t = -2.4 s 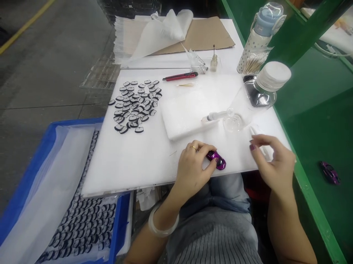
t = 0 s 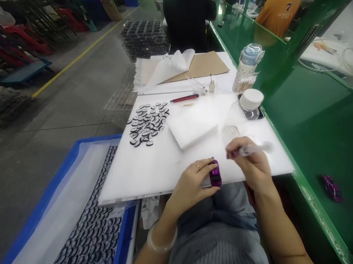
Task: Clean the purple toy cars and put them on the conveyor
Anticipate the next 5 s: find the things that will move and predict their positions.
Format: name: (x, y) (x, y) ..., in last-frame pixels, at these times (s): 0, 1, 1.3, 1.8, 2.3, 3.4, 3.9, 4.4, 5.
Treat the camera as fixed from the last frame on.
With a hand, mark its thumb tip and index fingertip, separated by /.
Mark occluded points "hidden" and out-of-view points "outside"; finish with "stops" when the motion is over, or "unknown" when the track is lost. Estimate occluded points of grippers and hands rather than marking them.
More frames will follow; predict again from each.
purple toy car: (215, 173) (216, 171) (217, 172) (217, 171) (217, 172) (213, 161) stops
clear plastic syringe: (249, 150) (251, 158) (251, 160) (253, 173) (243, 170) (202, 129) stops
white wiping cloth: (255, 143) (255, 143) (255, 143) (255, 143) (255, 143) (255, 143) (255, 143) (236, 154) (243, 152)
small black and white car part: hidden hidden hidden hidden hidden hidden hidden (149, 189) (178, 180)
left hand: (216, 185)/(219, 165) (218, 179)/(218, 163) (217, 179)/(218, 163) (218, 178)/(218, 163) (219, 180)/(218, 164) (77, 240)/(83, 236) (109, 219)/(106, 227) (156, 190)/(160, 183) (178, 180)/(179, 177)
right hand: (232, 151)/(226, 150) (277, 146)/(247, 171) (278, 149)/(247, 172) (284, 173)/(248, 183) (270, 168)/(242, 183) unknown

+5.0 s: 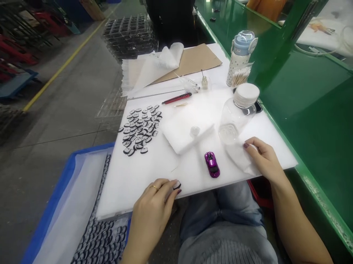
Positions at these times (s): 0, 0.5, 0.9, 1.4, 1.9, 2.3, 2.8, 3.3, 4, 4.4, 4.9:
white wiping cloth: (242, 155) (280, 167) (247, 169) (194, 173) (190, 177) (192, 180) (214, 186) (216, 193) (195, 178) (211, 177) (230, 166)
small black and white car part: (176, 186) (176, 185) (194, 184) (196, 178) (197, 180) (194, 181) (201, 185) (200, 189) (196, 183) (199, 182) (211, 171)
left hand: (176, 188)/(178, 183) (175, 184)/(177, 182) (196, 186)/(197, 179) (192, 181)/(197, 172) (194, 181)/(198, 173) (197, 183)/(199, 174) (203, 185)/(207, 178) (201, 187)/(207, 180) (198, 184)/(201, 178) (197, 184)/(200, 175) (210, 173)/(210, 167)
right hand: (246, 144)/(246, 149) (306, 139)/(302, 154) unknown

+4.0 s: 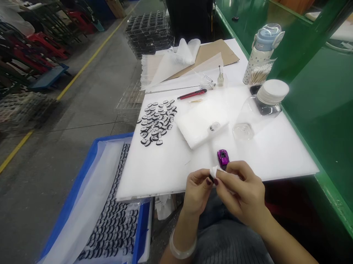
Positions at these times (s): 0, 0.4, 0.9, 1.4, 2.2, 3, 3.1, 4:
purple toy car: (223, 160) (223, 160) (223, 160) (225, 162) (224, 163) (227, 167) (226, 167) outside
white wiping cloth: (215, 172) (233, 173) (247, 165) (241, 167) (235, 163) (276, 149) (275, 140) (284, 154)
small black and white car part: (211, 178) (214, 177) (225, 168) (225, 164) hidden hidden hidden hidden
left hand: (214, 180)/(216, 174) (214, 179)/(215, 170) (223, 171)/(224, 165) (223, 167)/(226, 160) (228, 174)/(228, 157) (223, 167)/(225, 160) (223, 167)/(225, 160) (218, 155)/(210, 137)
right hand: (222, 179)/(214, 176) (240, 177)/(234, 175) (241, 165)/(239, 163) (233, 165)/(232, 166) (230, 163)/(235, 169) (271, 141)/(273, 140) (273, 140)/(277, 136) unknown

